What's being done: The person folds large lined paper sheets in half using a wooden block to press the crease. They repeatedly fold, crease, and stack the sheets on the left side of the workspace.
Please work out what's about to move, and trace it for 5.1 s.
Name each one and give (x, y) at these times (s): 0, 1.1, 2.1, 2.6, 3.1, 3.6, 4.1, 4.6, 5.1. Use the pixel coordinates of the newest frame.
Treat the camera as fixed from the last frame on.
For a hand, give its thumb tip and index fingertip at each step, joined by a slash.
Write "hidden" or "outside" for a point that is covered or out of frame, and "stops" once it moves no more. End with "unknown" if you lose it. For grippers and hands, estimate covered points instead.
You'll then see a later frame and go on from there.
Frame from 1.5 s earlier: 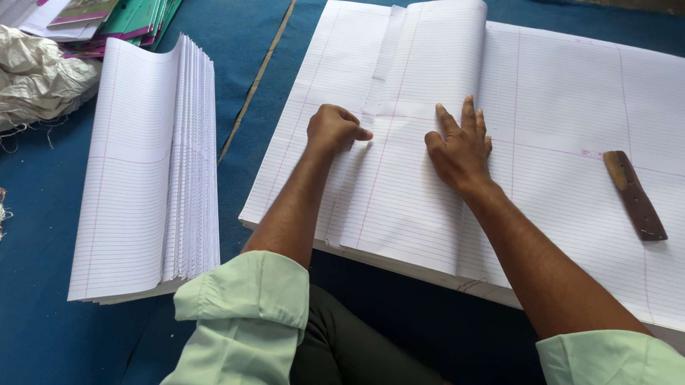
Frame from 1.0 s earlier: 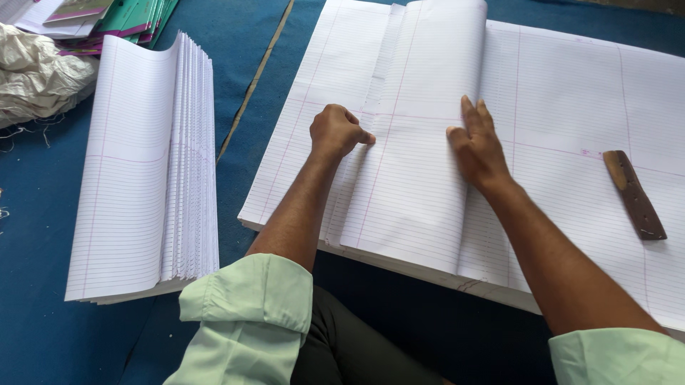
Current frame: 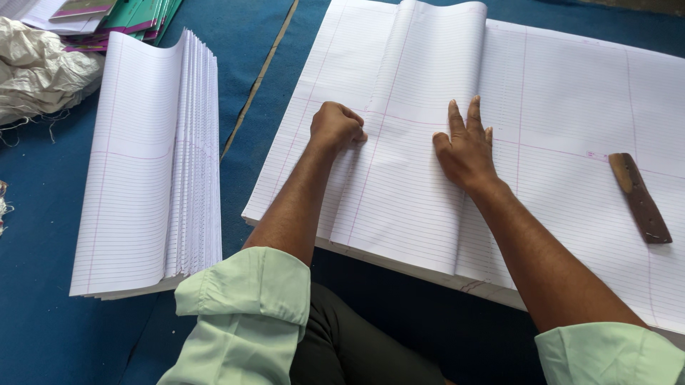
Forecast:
brown wooden block: (639, 198) (639, 198) (639, 198) (639, 198) (639, 198) (639, 198) (639, 198) (642, 198) (558, 142)
left hand: (362, 133)/(361, 125) (369, 123)/(360, 129) (367, 124)/(355, 126) (381, 125)/(380, 130) (404, 139)/(395, 122) (429, 160)/(405, 121) stops
right hand: (438, 134)/(455, 102) (436, 137)/(453, 106) (432, 137)/(451, 107) (432, 138)/(450, 108) (430, 138)/(448, 109) (455, 130)/(464, 111) (590, 154)/(608, 137) (618, 190)/(642, 190) (546, 152)/(539, 134)

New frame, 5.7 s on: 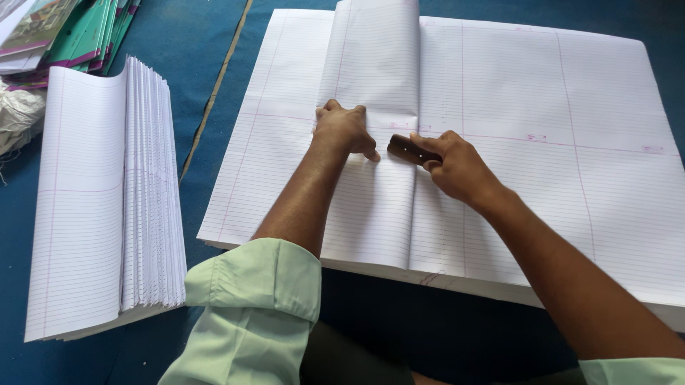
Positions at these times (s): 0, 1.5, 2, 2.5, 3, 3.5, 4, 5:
brown wooden block: (417, 153) (411, 56) (416, 27) (423, 10) (423, 22) (419, 57) (415, 94) (417, 183)
left hand: (378, 162)/(361, 116) (378, 157)/(367, 108) (377, 157)/(366, 108) (378, 159)/(367, 106) (378, 161)/(369, 102) (379, 163)/(368, 104) (380, 162)/(359, 106) (381, 161)/(350, 111)
right hand: (425, 165)/(410, 136) (421, 74)/(414, 47) (429, 50)/(422, 22) (432, 32)/(437, 3) (432, 47)/(429, 17) (424, 78)/(419, 53) (422, 111)/(410, 87) (424, 194)/(402, 169)

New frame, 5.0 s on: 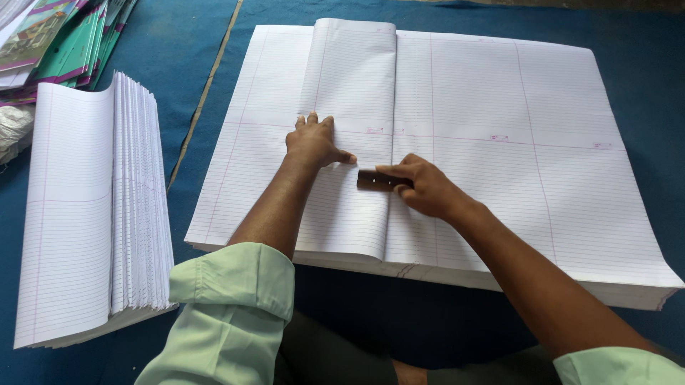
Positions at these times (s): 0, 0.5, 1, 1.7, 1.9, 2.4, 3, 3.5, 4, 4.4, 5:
brown wooden block: (387, 181) (386, 233) (390, 251) (506, 169) (571, 177) (675, 221) hidden hidden hidden hidden hidden
left hand: (358, 164)/(328, 118) (358, 162)/(329, 119) (359, 161)/(330, 121) (361, 156)/(346, 126) (384, 167)/(346, 131) (387, 168)/(345, 130) (385, 169)/(345, 130) (386, 169)/(345, 130) (386, 168)/(346, 131) (400, 170)/(366, 139) (389, 160)/(375, 150)
right hand: (397, 192)/(377, 170) (400, 236)/(371, 220) (408, 253)/(373, 241) (506, 182)/(498, 152) (565, 182)/(566, 152) (684, 223)/outside (667, 250)/(673, 253) (676, 196)/outside (584, 165)/(588, 152) (499, 172)/(497, 158) (465, 185)/(464, 171)

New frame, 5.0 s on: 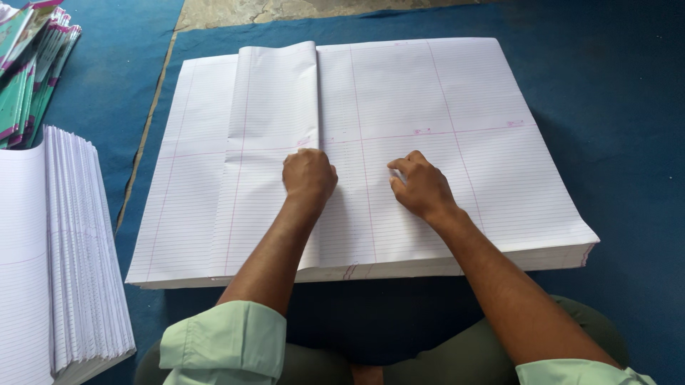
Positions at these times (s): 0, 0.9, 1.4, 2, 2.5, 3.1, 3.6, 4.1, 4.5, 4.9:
folded lined paper sheets: (274, 152) (331, 123) (337, 131) (317, 147) (311, 151) (266, 150) (154, 168) (28, 220) outside outside
left hand: (322, 169)/(309, 162) (335, 102)/(338, 119) (304, 99)/(313, 102) (278, 154)/(283, 163) (285, 181)/(269, 181) (236, 171)/(226, 166) (116, 193)/(105, 186) outside outside outside
right hand: (393, 180)/(392, 168) (382, 160)/(388, 160) (385, 154)/(374, 175) (354, 181)/(364, 186) (348, 187)/(358, 176) (291, 189)/(305, 176) (175, 207)/(198, 190) (56, 274)/(85, 231) (14, 302)/(42, 261) (29, 309)/(53, 282)

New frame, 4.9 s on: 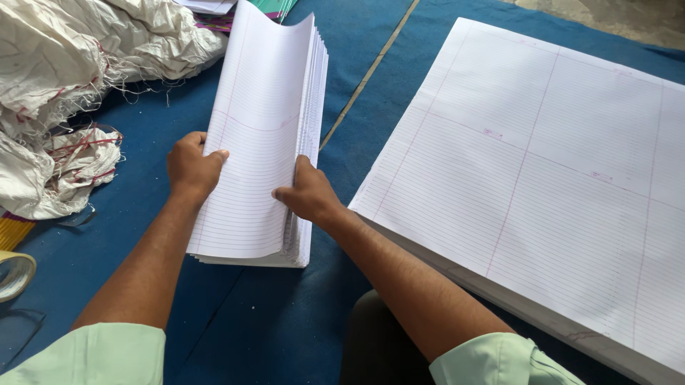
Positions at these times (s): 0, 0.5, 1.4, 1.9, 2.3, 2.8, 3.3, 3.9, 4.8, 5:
left hand: (227, 148)/(216, 136) (232, 152)/(219, 137) (261, 131)/(242, 103) (386, 148)/(390, 130) (468, 203)/(470, 194) (548, 240)/(554, 231) (664, 301)/(674, 291) outside outside outside
right hand: (274, 189)/(291, 174) (273, 195)/(296, 176) (285, 159)/(308, 135) (402, 175)/(408, 160) (494, 222)/(495, 199) (590, 263)/(600, 236) outside outside outside outside

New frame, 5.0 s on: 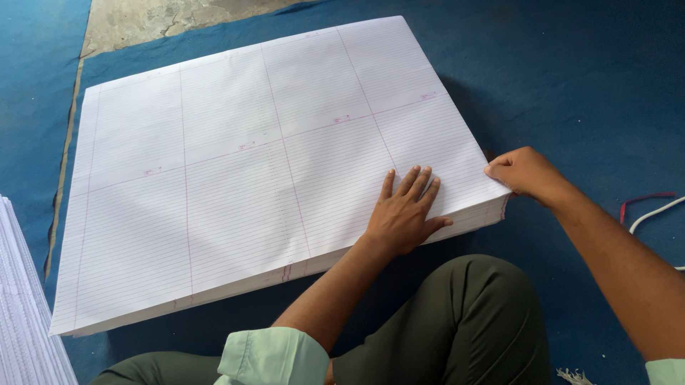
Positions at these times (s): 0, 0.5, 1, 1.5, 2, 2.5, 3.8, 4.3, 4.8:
left hand: (452, 222)/(437, 182) (452, 223)/(439, 181) (463, 220)/(466, 190) (468, 215)/(469, 190) (469, 217)/(470, 190) (468, 208)/(463, 189) (394, 121)/(405, 122) (378, 127)/(392, 121) (372, 111)/(393, 113)
right hand: (486, 168)/(488, 173) (484, 169)/(490, 176) (489, 168)/(492, 173) (490, 168)/(492, 173) (490, 173)/(496, 176) (491, 173)/(497, 175) (469, 172)/(490, 193) (465, 200)/(484, 211) (471, 209)/(491, 212)

